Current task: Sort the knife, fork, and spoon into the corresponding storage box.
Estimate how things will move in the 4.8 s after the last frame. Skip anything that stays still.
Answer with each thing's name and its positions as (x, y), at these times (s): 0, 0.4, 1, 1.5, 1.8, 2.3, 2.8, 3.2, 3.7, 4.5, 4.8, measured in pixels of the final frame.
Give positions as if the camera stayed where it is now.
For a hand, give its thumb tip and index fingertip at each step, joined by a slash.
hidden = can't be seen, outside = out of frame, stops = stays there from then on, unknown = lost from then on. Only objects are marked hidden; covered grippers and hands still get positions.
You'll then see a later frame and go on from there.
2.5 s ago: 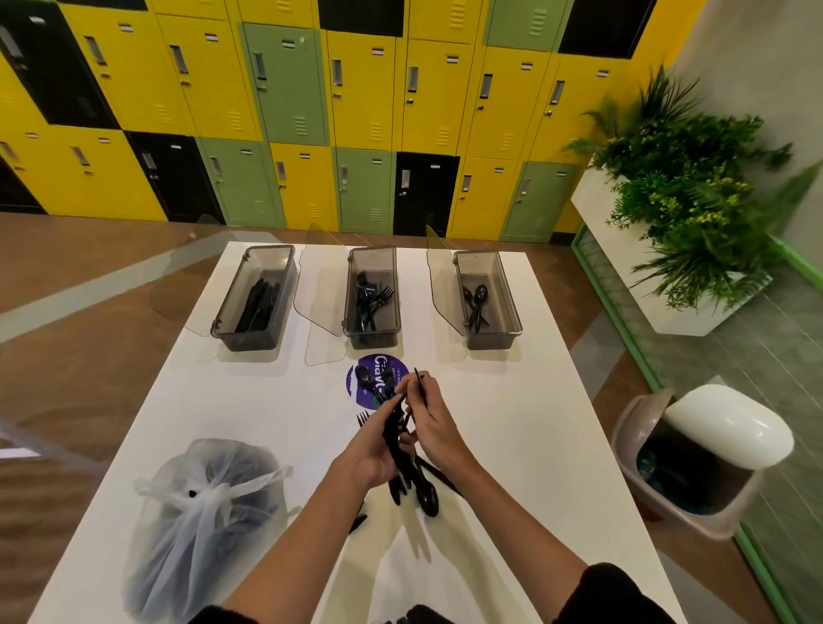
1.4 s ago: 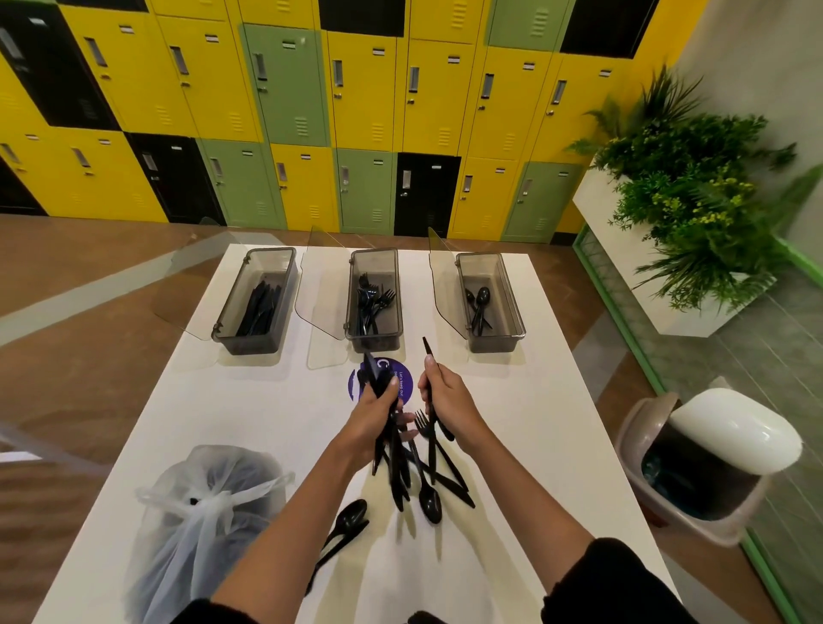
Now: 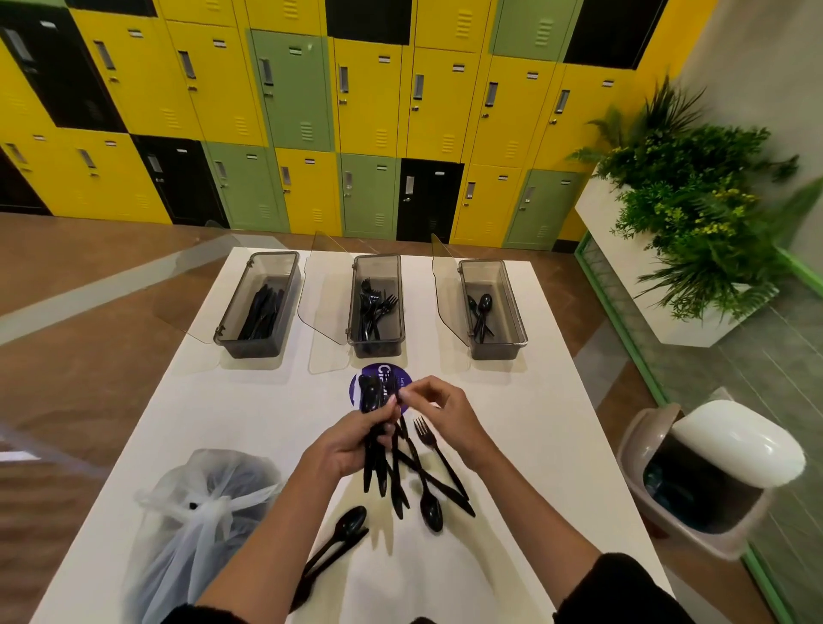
bunch of mixed black cutlery: (374, 431) (350, 432) (361, 440) (364, 426) (366, 426) (337, 407) (364, 420) (364, 397) (360, 381) (316, 366) (329, 360)
black fork, spoon and knife bunch: (437, 476) (428, 475) (441, 476) (439, 452) (439, 448) (452, 431) (447, 395) (417, 380) (403, 334) (357, 304) (367, 299)
left hand: (398, 403)/(402, 408) (375, 413)/(371, 415) (395, 437)/(381, 450) (399, 420)/(394, 424) (405, 420)/(399, 420) (370, 384)/(364, 384) (404, 405)/(402, 410) (382, 376)/(384, 391) (397, 378)/(395, 380) (352, 356)/(341, 368) (359, 345)/(357, 361)
right hand: (400, 397)/(400, 397) (405, 477)/(440, 450) (420, 479)/(428, 469) (416, 443)/(421, 437) (411, 433)/(415, 428) (425, 396)/(422, 405) (424, 367)/(424, 370) (410, 366)/(391, 366) (399, 331)/(381, 344) (360, 310)/(353, 312) (370, 347)/(378, 365)

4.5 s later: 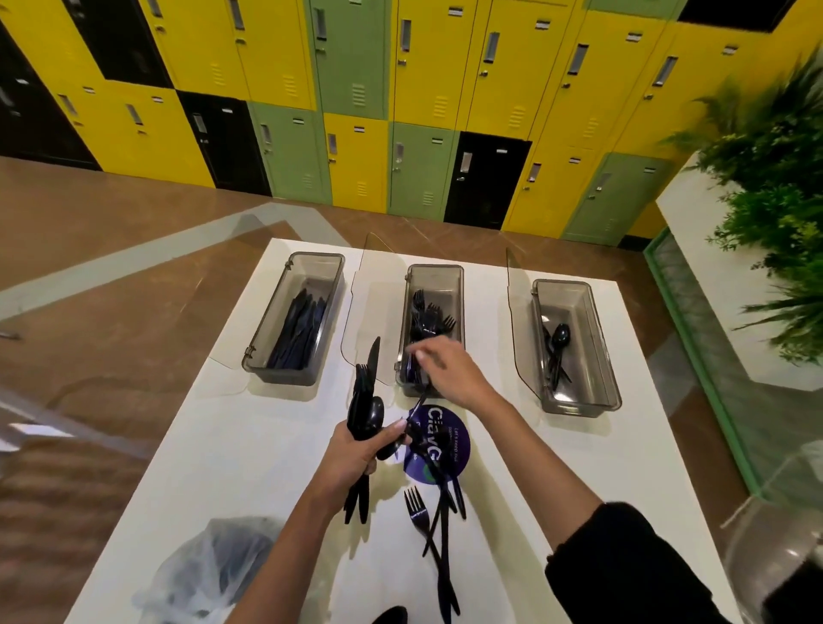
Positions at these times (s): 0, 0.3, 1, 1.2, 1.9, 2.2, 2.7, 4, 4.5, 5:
bunch of mixed black cutlery: (361, 431) (378, 428) (425, 453) (438, 451) (461, 452) (467, 426) (463, 392) (421, 451) (362, 434) (288, 393)
few black plastic spoons: hidden hidden (493, 410) (530, 418) (535, 435) (569, 407) (601, 339) (558, 348) stops
black plastic knife: hidden hidden hidden hidden hidden hidden (628, 313) (491, 370) (421, 378) (338, 348)
left hand: (406, 421)/(392, 439) (416, 410)/(414, 437) (466, 434)/(461, 460) (469, 440)/(467, 454) (506, 452)/(490, 427) (497, 410)/(503, 427) (484, 382)/(492, 402) (443, 440)/(458, 412) (380, 437)/(396, 406) (297, 400)/(311, 374)
right hand: (417, 351)/(407, 348) (428, 404)/(435, 425) (462, 413)/(455, 420) (528, 385)/(522, 403) (482, 436)/(484, 418) (515, 393)/(513, 385) (610, 309)/(602, 308) (494, 343)/(478, 350) (362, 366)/(381, 373) (288, 342)/(303, 350)

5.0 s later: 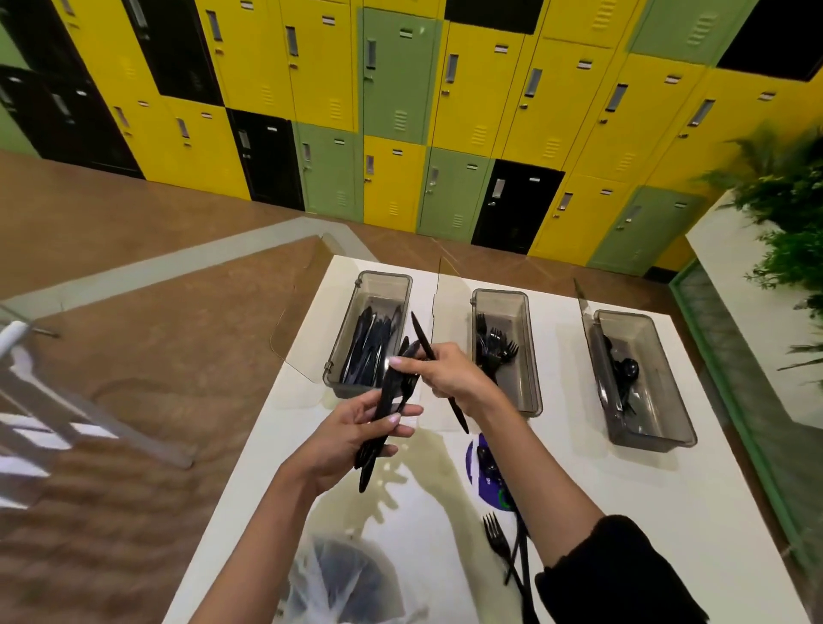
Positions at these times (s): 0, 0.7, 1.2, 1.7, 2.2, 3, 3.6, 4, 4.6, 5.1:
bunch of mixed black cutlery: (387, 412) (363, 337) (364, 353) hidden hidden hidden hidden hidden hidden hidden
black plastic knife: (438, 371) (407, 298) (390, 325) hidden hidden hidden hidden hidden hidden hidden
black plastic fork: hidden (365, 383) (361, 408) (387, 373) (503, 326) hidden hidden hidden hidden hidden
bunch of black forks and a knife: (517, 556) (517, 556) (517, 556) (517, 556) (517, 556) (517, 556) (516, 524) (558, 569) (603, 573) (601, 557)
small bunch of black spoons: outside outside outside outside outside outside outside (473, 565) (480, 478) (561, 542)
left hand: (402, 420)/(411, 395) (366, 405)/(370, 386) (359, 427)/(365, 411) (390, 400)/(387, 389) (435, 363)/(414, 355) (507, 623)/(478, 579) outside (474, 599)/(473, 589) (497, 507)/(474, 497) (594, 518)/(593, 536)
right hand: (390, 362)/(404, 370) (373, 287)/(381, 289) (380, 305)/(377, 312) (392, 314)/(402, 300) (503, 311)/(497, 309) (486, 512)/(542, 477) (525, 551)/(544, 538) (561, 575)/(567, 560) (593, 569)/(599, 579) (590, 533)/(569, 540)

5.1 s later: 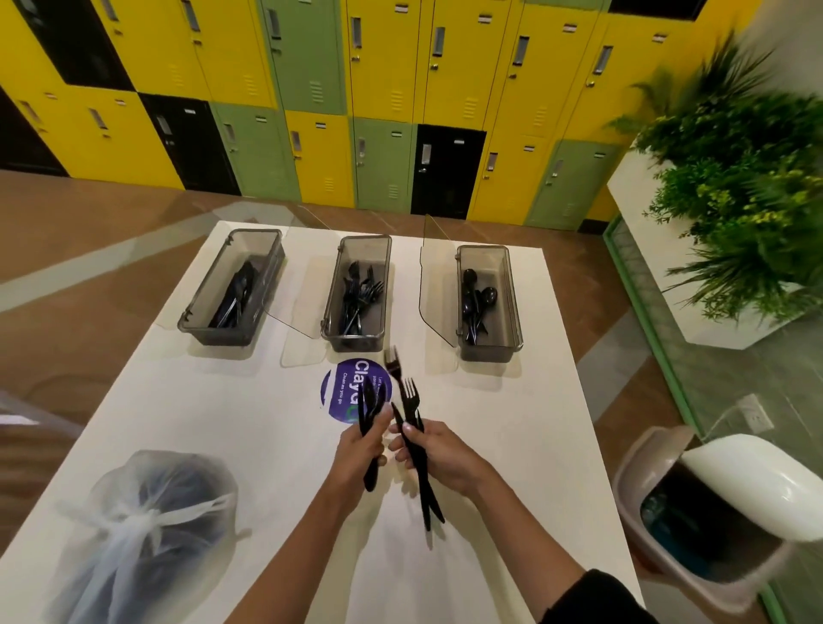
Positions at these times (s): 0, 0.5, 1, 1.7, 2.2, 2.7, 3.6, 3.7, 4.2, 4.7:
bunch of black forks and a knife: (415, 444) (397, 409) (341, 393) (364, 294) (339, 281) hidden hidden hidden hidden hidden
small bunch of black spoons: (369, 431) (343, 382) (281, 324) (285, 306) (289, 302) (243, 312) (216, 302) (230, 304) (340, 318) (392, 345)
black plastic knife: hidden hidden hidden hidden (330, 349) (310, 281) hidden hidden hidden hidden
left hand: (394, 407)/(401, 425) (363, 373)/(373, 390) (322, 320)/(304, 330) (307, 299)/(312, 317) (302, 295)/(311, 298) (259, 305)/(270, 303) (228, 296)/(246, 296) (242, 294)/(257, 298) (293, 295)/(309, 273) (379, 350)/(391, 323)
right hand: (404, 424)/(387, 432) (386, 396)/(368, 406) (331, 377)/(314, 391) (359, 283)/(354, 292) (313, 318)/(328, 325) (319, 271)/(324, 278) (219, 272)/(235, 292) (228, 279)/(232, 292) (326, 289)/(326, 313) (389, 330)/(382, 333)

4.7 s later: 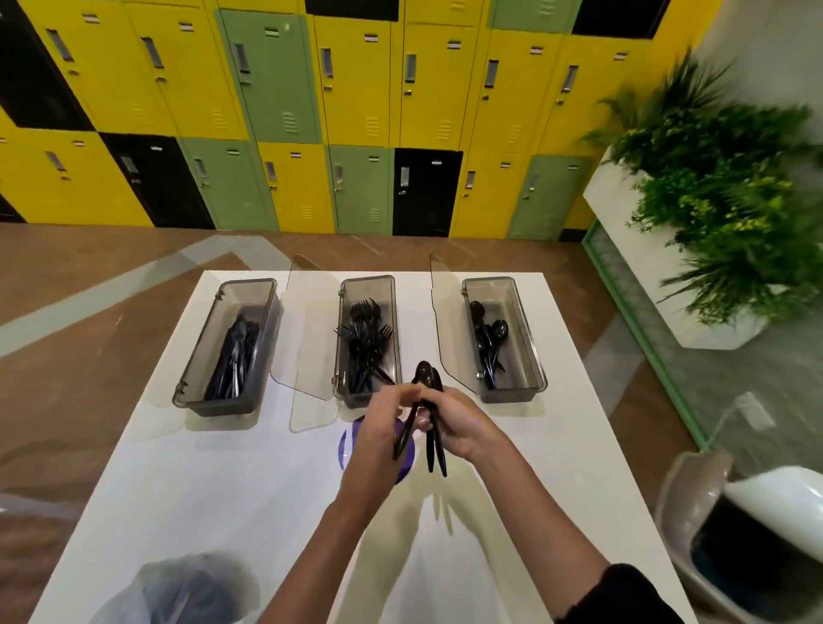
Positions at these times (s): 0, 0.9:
small bunch of black spoons: (427, 414) (499, 347)
left hand: (410, 418)/(422, 388) (445, 364)/(435, 340)
right hand: (414, 389)/(407, 394) (498, 331)/(504, 319)

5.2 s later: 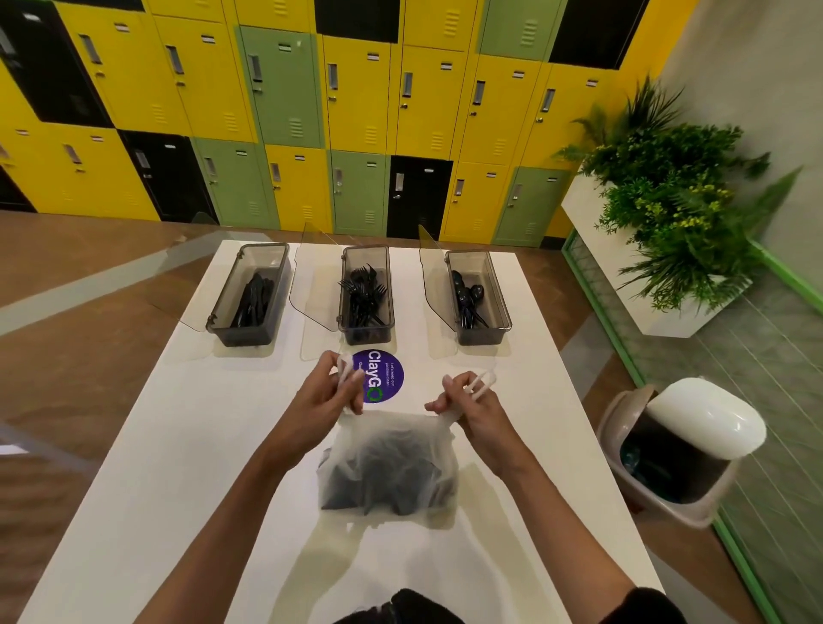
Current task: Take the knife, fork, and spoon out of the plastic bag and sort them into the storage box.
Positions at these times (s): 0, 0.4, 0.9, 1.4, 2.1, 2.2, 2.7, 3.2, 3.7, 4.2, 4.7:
handful of black plastic cutlery: hidden hidden hidden hidden (409, 454) (404, 456) (402, 449) (392, 450) (398, 445) (402, 439) (389, 412)
left hand: (363, 371)/(360, 378) (378, 440)/(382, 439) (343, 485)/(337, 410) (387, 437)/(397, 435) (412, 489)/(398, 445) (416, 494)/(397, 446) (422, 464)/(412, 456) (374, 450)/(378, 443) (394, 453)/(395, 439) (386, 447)/(388, 430) (377, 430)/(380, 413)
right hand: (442, 379)/(450, 395) (396, 443)/(397, 443) (437, 487)/(427, 401) (429, 444)/(420, 424) (438, 469)/(440, 442) (438, 469)/(441, 443) (415, 452)/(426, 423) (467, 430)/(439, 442) (465, 424)/(443, 432) (463, 432)/(443, 401) (474, 422)/(442, 398)

